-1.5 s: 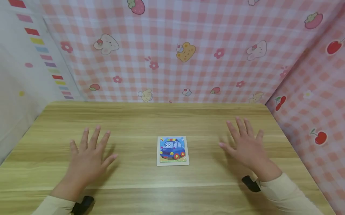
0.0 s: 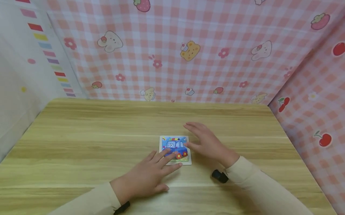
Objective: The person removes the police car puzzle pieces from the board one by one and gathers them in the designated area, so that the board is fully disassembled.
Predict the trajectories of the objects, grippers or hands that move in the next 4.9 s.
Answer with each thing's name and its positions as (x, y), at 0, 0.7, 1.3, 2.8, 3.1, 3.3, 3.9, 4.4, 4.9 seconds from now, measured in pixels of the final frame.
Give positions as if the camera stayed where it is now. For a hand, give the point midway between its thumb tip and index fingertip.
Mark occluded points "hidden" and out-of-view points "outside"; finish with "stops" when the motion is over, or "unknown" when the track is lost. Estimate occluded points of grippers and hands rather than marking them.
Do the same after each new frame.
blue corner puzzle piece with yellow and white mark: (165, 141) (165, 141) (165, 141) (166, 141) (166, 141) (165, 141) (166, 139) (175, 132) (188, 133)
right hand: (182, 133) (171, 136) (167, 137) (165, 139) (165, 139) (165, 139) (165, 136) (174, 129) (187, 130)

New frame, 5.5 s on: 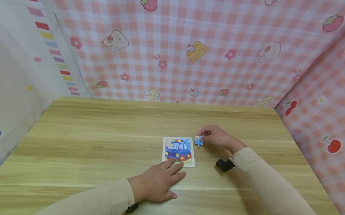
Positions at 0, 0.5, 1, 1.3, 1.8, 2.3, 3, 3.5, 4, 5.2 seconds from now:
right hand: (198, 137) (199, 139) (199, 141) (199, 141) (199, 142) (199, 135) (189, 133) (182, 136) (177, 139) (176, 141)

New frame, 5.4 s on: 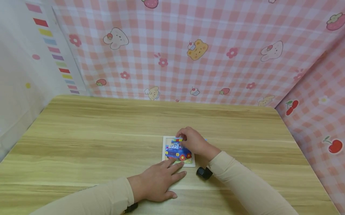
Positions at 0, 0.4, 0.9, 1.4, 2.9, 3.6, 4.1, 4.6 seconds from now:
puzzle piece with police siren lights: (178, 141) (177, 141) (177, 141) (183, 135) (211, 133) (215, 141) stops
right hand: (177, 139) (177, 140) (177, 138) (182, 132) (208, 131) (212, 138) (212, 141) (212, 141)

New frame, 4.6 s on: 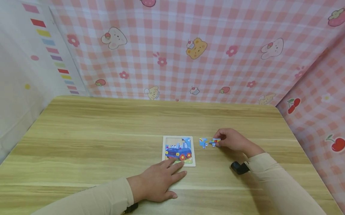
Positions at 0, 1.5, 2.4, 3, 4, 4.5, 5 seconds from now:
right hand: (212, 141) (211, 139) (203, 131) (193, 135) (186, 139) stops

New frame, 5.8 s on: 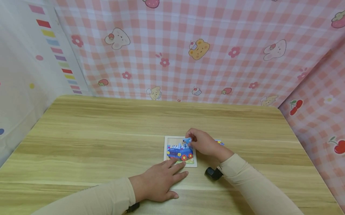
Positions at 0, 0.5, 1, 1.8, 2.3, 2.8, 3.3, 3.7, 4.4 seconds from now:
light blue corner puzzle piece with white mark: (187, 142) (190, 139) (199, 136) (218, 133) (226, 134) (232, 138) (233, 143) stops
right hand: (186, 140) (189, 137) (197, 134) (215, 130) (223, 132) (228, 136) (229, 140) stops

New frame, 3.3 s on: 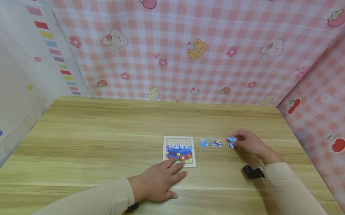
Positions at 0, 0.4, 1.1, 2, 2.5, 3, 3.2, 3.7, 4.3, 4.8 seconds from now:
right hand: (227, 139) (227, 141) (227, 141) (220, 131) (207, 131) (190, 135) (184, 137) (174, 142) (168, 146) (167, 147)

